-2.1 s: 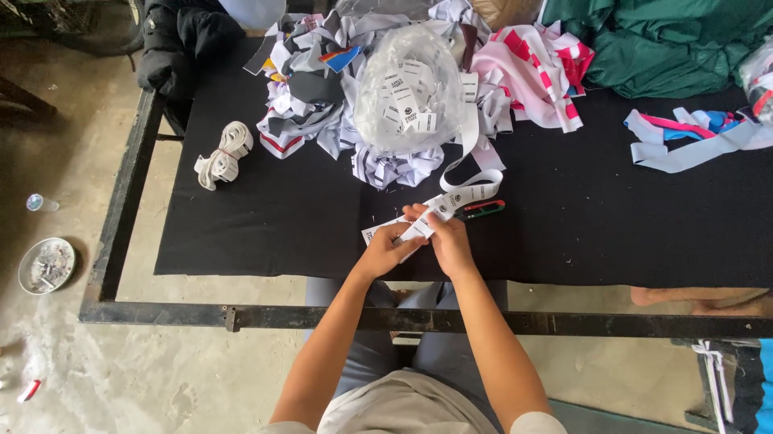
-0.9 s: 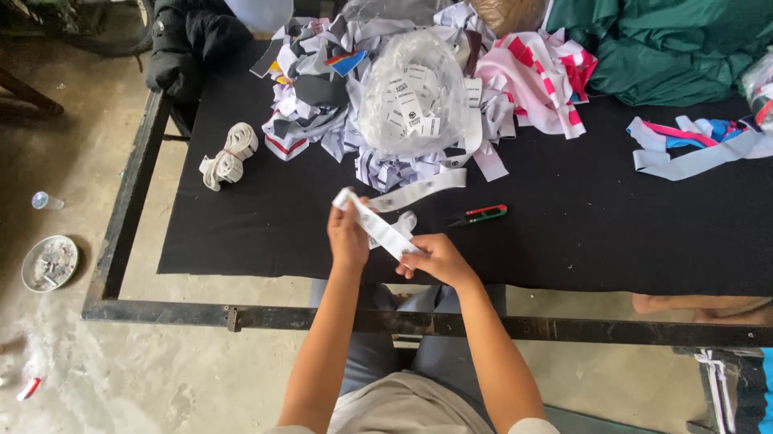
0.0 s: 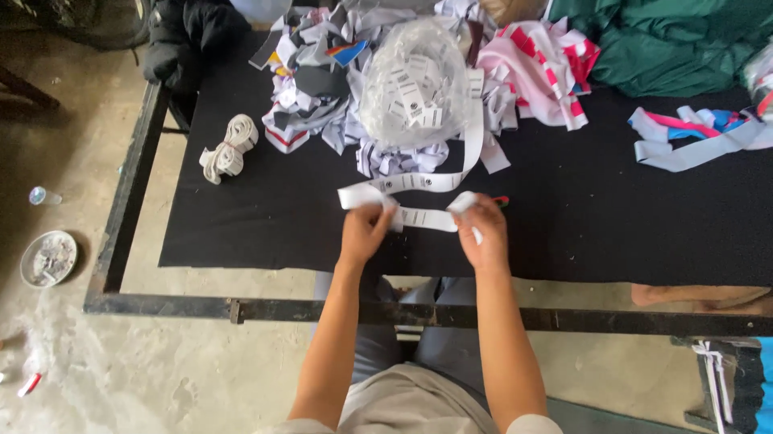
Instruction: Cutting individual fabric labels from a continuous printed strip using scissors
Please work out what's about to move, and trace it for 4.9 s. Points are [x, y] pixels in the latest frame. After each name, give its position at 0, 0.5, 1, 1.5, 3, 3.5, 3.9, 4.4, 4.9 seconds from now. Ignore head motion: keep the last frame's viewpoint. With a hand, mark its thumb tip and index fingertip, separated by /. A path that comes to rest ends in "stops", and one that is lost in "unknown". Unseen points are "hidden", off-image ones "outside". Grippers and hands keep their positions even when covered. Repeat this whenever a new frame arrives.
long white printed label strip: [377, 189] [389, 184] [391, 184] [400, 184] [413, 182] [405, 181] [412, 179] [405, 180] [405, 180]
red and green thread snips: [501, 200] [501, 200] [501, 200] [501, 200] [466, 214] [460, 200] [453, 200] [439, 211] [435, 215]
left hand: [394, 210]/[383, 227] [423, 232]/[423, 210] [423, 228]/[409, 234] [420, 224]/[410, 196] [401, 217]/[401, 201] [405, 214]/[405, 193] [410, 220]/[405, 190] [419, 230]/[415, 199] [421, 231]/[419, 200]
right hand: [463, 207]/[471, 193] [416, 234]/[413, 224] [423, 232]/[423, 215] [434, 221]/[438, 202] [481, 221]/[474, 203] [463, 199]/[464, 200] [451, 205]/[447, 199] [440, 210]/[439, 215] [435, 212]/[436, 218]

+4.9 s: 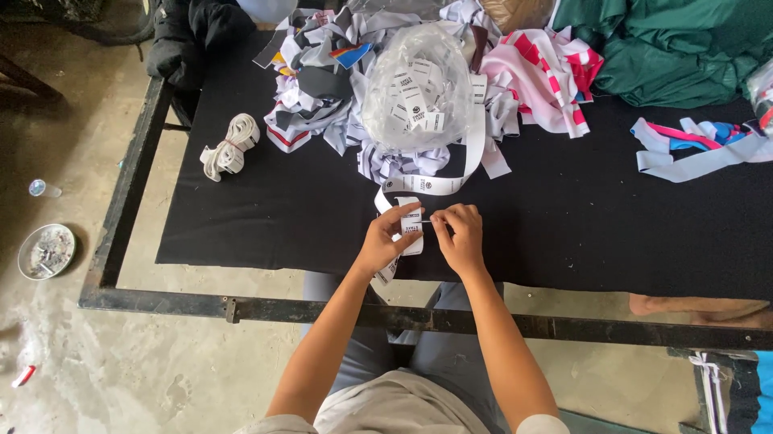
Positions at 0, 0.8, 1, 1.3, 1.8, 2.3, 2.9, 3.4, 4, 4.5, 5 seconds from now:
red and green thread snips: [431, 221] [431, 222] [431, 222] [431, 222] [430, 222] [428, 221] [424, 223] [425, 223] [460, 205] [482, 217] [482, 217]
single white printed label: hidden hidden hidden hidden hidden hidden hidden hidden hidden [414, 214] [424, 199]
left hand: [419, 235]/[418, 204] [420, 236]/[418, 204] [420, 237]/[418, 205] [420, 237]/[418, 205] [420, 237]/[418, 205] [420, 237]/[418, 205] [420, 238]/[418, 207] [420, 239]/[418, 207] [417, 234]/[412, 198] [422, 236]/[424, 219] [420, 238]/[421, 214]
right hand: [433, 216]/[434, 222] [432, 217]/[432, 221] [432, 217]/[432, 222] [431, 217]/[433, 221] [431, 217]/[434, 222] [431, 217]/[432, 224] [426, 220]/[430, 225] [425, 218]/[429, 225] [468, 203]/[465, 208] [426, 229]/[420, 207] [438, 220]/[431, 199]

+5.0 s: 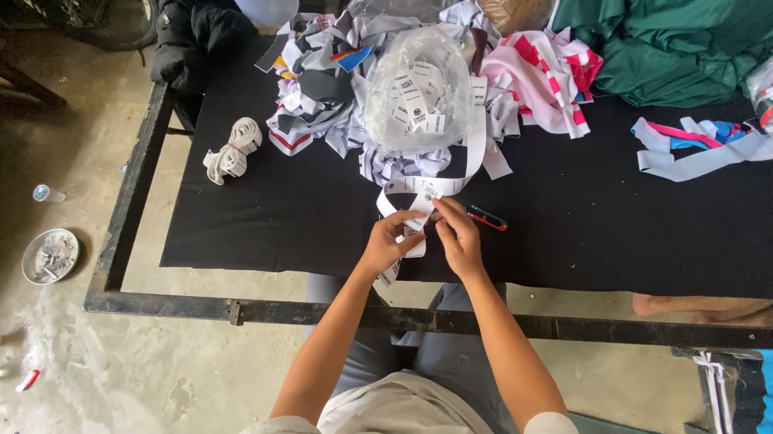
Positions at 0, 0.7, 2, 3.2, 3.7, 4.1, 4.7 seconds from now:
long white printed label strip: [405, 184] [402, 184] [405, 183] [372, 211] [353, 193] [355, 194] [362, 195]
single white printed label: [426, 200] [420, 116] hidden hidden hidden hidden hidden
left hand: [422, 239]/[424, 215] [418, 231]/[409, 198] [424, 240]/[413, 208] [359, 197]/[352, 193] [420, 226]/[408, 195] [430, 245]/[422, 225] [309, 205]/[333, 200]
right hand: [440, 221]/[433, 200] [435, 104]/[441, 93] [488, 206]/[492, 201] [588, 247]/[593, 249] [474, 212]/[475, 208] [473, 213]/[474, 208] [520, 216]/[523, 214]

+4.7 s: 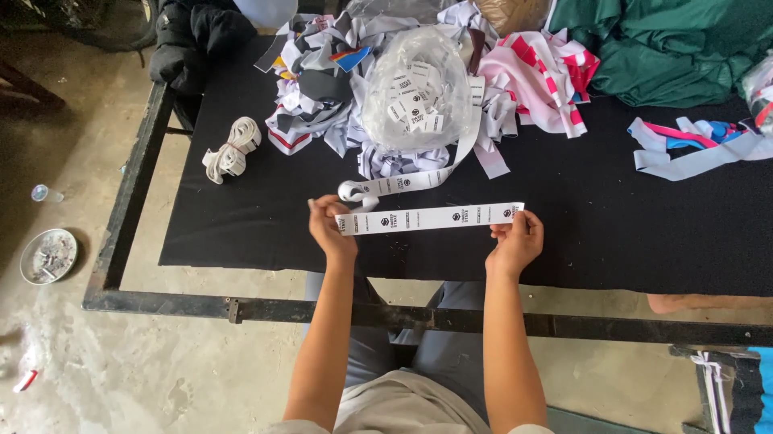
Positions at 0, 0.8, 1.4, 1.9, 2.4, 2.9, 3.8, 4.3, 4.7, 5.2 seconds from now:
long white printed label strip: [362, 193] [330, 188] stops
red and green thread snips: [465, 207] [465, 207] [465, 207] [460, 218] [462, 216] [455, 220] [453, 217] [443, 218] [439, 223] [429, 230]
left hand: [309, 203]/[333, 198] [428, 229]/[425, 204] [430, 240]/[430, 213] [411, 221]/[415, 208] [415, 227]/[414, 200] [407, 217]/[400, 196] [412, 224]/[404, 197] [414, 228]/[409, 200] [415, 232]/[413, 203] [421, 237]/[420, 207]
right hand: [520, 214]/[522, 213] [465, 216]/[465, 213] [457, 215]/[458, 212] [461, 222]/[464, 214] [460, 224]/[466, 213] [454, 226]/[456, 213] [461, 223]/[457, 216] [449, 219]/[444, 216] [437, 226]/[440, 221] [433, 229]/[433, 227]

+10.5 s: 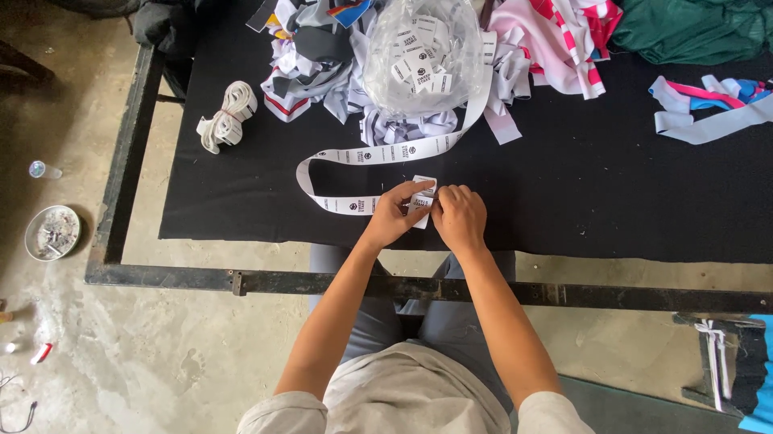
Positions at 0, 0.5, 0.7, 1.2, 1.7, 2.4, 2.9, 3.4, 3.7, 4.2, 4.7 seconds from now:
red and green thread snips: [434, 198] [434, 198] [434, 198] [434, 198] [434, 199] [434, 199] [468, 179] [406, 176] stops
single white printed label: hidden hidden hidden hidden hidden hidden [419, 180] [420, 172] [433, 174] [448, 172] [444, 65]
left hand: [429, 208]/[432, 183] [429, 208]/[433, 183] [429, 209]/[433, 183] [428, 210]/[433, 184] [429, 210]/[435, 183] [429, 211]/[433, 184] [426, 206]/[426, 178] [427, 205]/[428, 184] [429, 206]/[433, 190] [419, 208]/[429, 196] [416, 212]/[428, 204]
right hand: [437, 203]/[441, 206] [437, 204]/[441, 206] [438, 204]/[441, 206] [438, 204]/[442, 206] [438, 205]/[441, 207] [436, 205]/[441, 206] [463, 184]/[474, 174] [438, 201]/[431, 179] [441, 200]/[432, 178] [459, 190]/[457, 167] [444, 90]/[458, 64]

